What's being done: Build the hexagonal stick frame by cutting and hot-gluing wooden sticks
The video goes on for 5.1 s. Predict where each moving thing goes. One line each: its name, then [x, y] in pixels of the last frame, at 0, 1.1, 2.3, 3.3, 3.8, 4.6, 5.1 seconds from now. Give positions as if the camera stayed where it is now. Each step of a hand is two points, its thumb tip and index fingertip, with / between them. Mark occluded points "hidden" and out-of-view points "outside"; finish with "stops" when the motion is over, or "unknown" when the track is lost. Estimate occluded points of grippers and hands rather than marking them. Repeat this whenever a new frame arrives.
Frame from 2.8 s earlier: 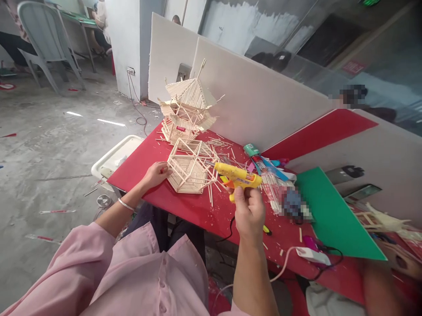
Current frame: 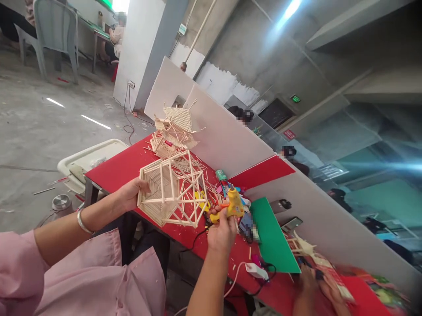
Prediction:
yellow hot glue gun: [233, 204] [216, 158] [208, 172] [204, 180] [206, 179] [205, 179] [199, 175]
right hand: [223, 206]/[221, 203] [217, 167]/[222, 161] [206, 180]/[211, 177] [202, 184]/[205, 184] [202, 183]/[205, 185] [203, 182]/[206, 184] [201, 179]/[203, 181]

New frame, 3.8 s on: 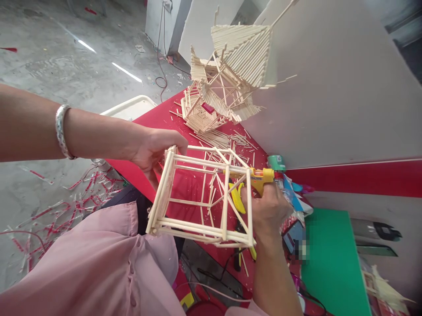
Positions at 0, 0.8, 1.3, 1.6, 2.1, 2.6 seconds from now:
yellow hot glue gun: [258, 177] [256, 177] [247, 169] stops

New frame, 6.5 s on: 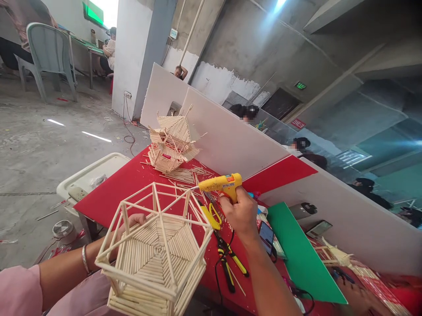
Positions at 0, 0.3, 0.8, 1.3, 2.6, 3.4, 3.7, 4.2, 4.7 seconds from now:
hexagonal wooden stick frame: hidden hidden [172, 207] [164, 205] [164, 206] [167, 200] [164, 199] [165, 206] [166, 209]
yellow hot glue gun: [224, 184] [226, 183] [253, 181] [238, 186] [235, 187] [230, 194] [228, 193] [232, 198] [230, 199]
right hand: [225, 194]/[227, 196] [226, 194]/[229, 195] [248, 193]/[254, 194] [233, 196]/[244, 194] [237, 199]/[241, 194] [227, 205]/[234, 201] [229, 204]/[237, 198] [240, 209]/[244, 203] [238, 210]/[242, 204]

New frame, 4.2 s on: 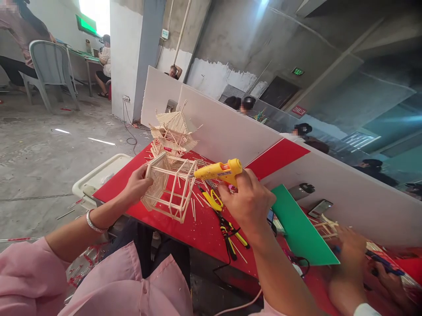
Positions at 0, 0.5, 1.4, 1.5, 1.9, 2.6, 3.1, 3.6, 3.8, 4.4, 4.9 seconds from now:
hexagonal wooden stick frame: [169, 186] [170, 189] [169, 191] [169, 191] [170, 194] [169, 191] [169, 192] [170, 193] [170, 193] [171, 195] [174, 197]
yellow hot glue gun: [222, 171] [220, 172] [221, 172] [220, 172] [225, 176] [219, 190] [215, 188] [214, 188] [214, 190] [211, 194] [217, 193]
left hand: [151, 182]/[158, 171] [153, 184]/[161, 170] [153, 185]/[161, 171] [153, 185]/[161, 172] [156, 186]/[163, 173] [152, 184]/[157, 173] [152, 185]/[158, 175] [154, 186]/[159, 175] [154, 186]/[158, 176] [156, 187]/[157, 179] [156, 191]/[158, 182]
right hand: [228, 178]/[231, 174] [227, 179]/[230, 174] [227, 180]/[231, 174] [226, 181]/[230, 175] [228, 183]/[232, 177] [224, 194]/[228, 188] [222, 193]/[225, 190] [221, 192]/[223, 187] [221, 192]/[223, 181] [217, 192]/[220, 178] [223, 193]/[226, 181]

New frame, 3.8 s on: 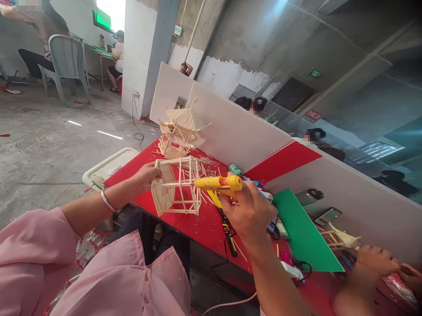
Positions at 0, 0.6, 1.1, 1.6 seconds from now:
yellow hot glue gun: [221, 183] [218, 186] [223, 186] [242, 180]
left hand: [161, 177]/[166, 169] [164, 179]/[165, 171] [163, 182]/[165, 174] [165, 186]/[172, 177]
right hand: [228, 185]/[230, 175] [224, 185]/[228, 171] [229, 187]/[233, 175] [242, 187]/[247, 183]

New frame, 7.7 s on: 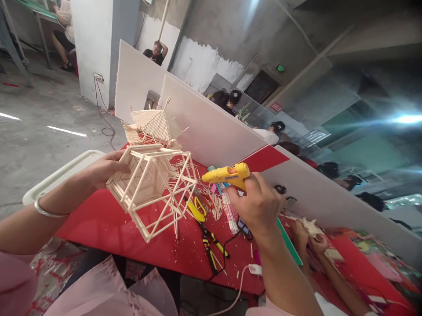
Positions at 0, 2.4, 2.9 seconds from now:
yellow hot glue gun: [229, 175] [217, 193] [234, 175]
left hand: [133, 167]/[141, 154] [135, 187]/[141, 173] unknown
right hand: [239, 181]/[240, 180] [218, 198]/[224, 197] [233, 182]/[241, 182]

